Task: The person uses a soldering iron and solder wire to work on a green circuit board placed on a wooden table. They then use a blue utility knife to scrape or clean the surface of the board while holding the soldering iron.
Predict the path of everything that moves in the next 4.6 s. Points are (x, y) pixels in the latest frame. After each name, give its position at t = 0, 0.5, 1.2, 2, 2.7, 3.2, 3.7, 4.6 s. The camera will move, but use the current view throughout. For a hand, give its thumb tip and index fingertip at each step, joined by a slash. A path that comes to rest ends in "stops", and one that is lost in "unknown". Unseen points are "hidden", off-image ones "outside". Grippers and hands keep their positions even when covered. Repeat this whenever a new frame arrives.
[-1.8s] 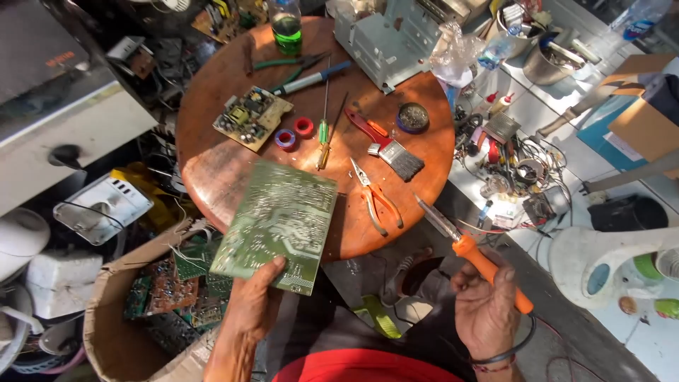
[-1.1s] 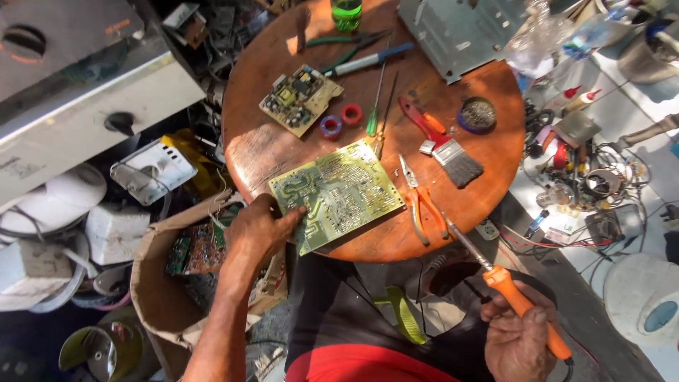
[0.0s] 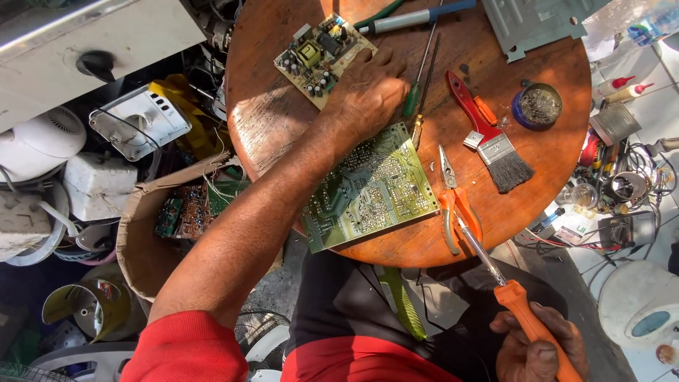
large green circuit board: (368, 188) (368, 188) (368, 188) (353, 185) (367, 181) (357, 191) stops
orange soldering iron: (512, 297) (512, 301) (504, 297) (417, 190) (458, 151) (428, 211) (420, 255) (441, 258)
red solder wire spool: hidden hidden hidden (311, 269) (312, 261) (321, 275) (365, 318) (340, 318)
left hand: (396, 92)/(392, 103) (386, 90)/(418, 76) (379, 70)/(390, 56) (324, 269)/(331, 259) (329, 258)/(328, 254) (347, 280)/(331, 259) (383, 323)/(378, 302) (369, 316)/(362, 312)
right hand: (546, 338)/(538, 308) (540, 347)/(538, 313) (532, 346)/(529, 312) (418, 215)/(411, 210) (429, 195)/(452, 178) (413, 248)/(422, 234) (391, 313)/(416, 280) (405, 307)/(442, 284)

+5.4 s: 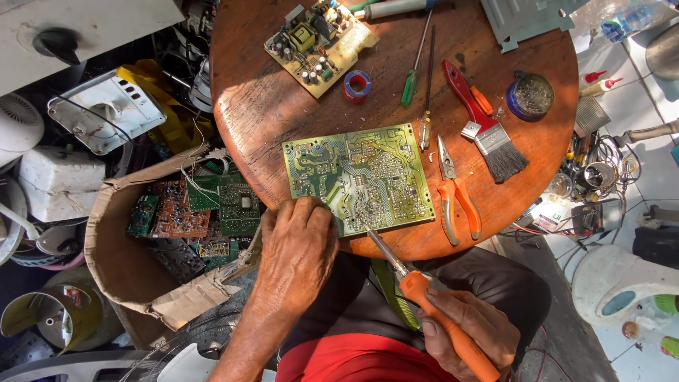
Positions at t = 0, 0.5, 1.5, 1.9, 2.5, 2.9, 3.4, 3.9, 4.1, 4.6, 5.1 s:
left hand: (335, 228)/(326, 228) (347, 243)/(337, 235) (353, 241)/(341, 235) stops

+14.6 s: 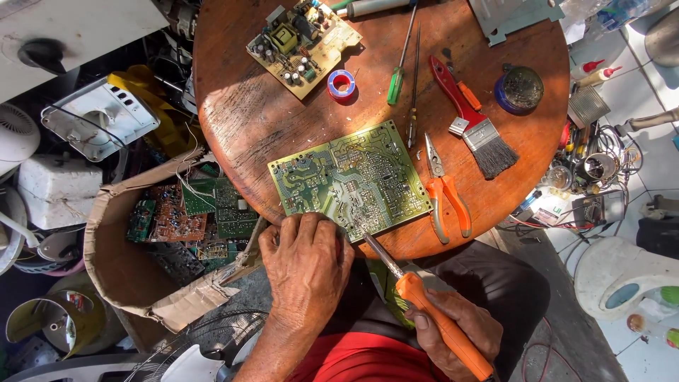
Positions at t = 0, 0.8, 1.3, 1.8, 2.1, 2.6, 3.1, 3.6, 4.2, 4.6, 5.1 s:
right hand: (416, 312)/(430, 293) (412, 315)/(425, 294) (411, 316)/(426, 295) (409, 315)/(424, 295) (410, 316)/(426, 296) (407, 314)/(422, 298) (405, 315)/(421, 297) (402, 318)/(419, 300) (404, 319)/(421, 300) stops

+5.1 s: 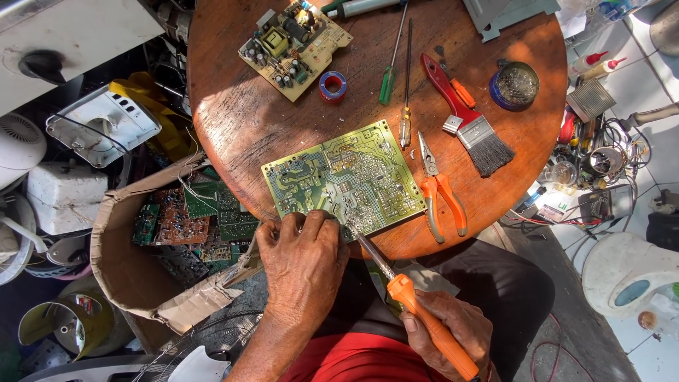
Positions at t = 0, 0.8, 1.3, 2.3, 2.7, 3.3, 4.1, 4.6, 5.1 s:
large green circuit board: (344, 186) (343, 187) (345, 192) (345, 192) (345, 192) (345, 192) (345, 186) (349, 176) (349, 171)
orange soldering iron: (402, 289) (403, 288) (404, 288) (431, 272) (431, 275) (442, 272) (413, 292) (417, 290) (425, 288)
red solder wire spool: hidden hidden (276, 285) (361, 308) (358, 317) (355, 334) hidden hidden (340, 254)
left hand: (341, 240)/(329, 238) (342, 243)/(329, 232) (295, 270)/(281, 263) (380, 308)/(378, 307) (404, 319)/(401, 332) (386, 328)/(379, 323) (339, 243)/(331, 237) (347, 244)/(340, 240) (352, 238)/(343, 236)
right hand: (406, 317)/(420, 295) (408, 319)/(420, 294) (410, 320)/(425, 293) (409, 319)/(435, 290) (413, 321)/(440, 297) (417, 319)/(449, 297) (424, 317)/(432, 297) (426, 320)/(436, 298) (431, 315)/(436, 312)

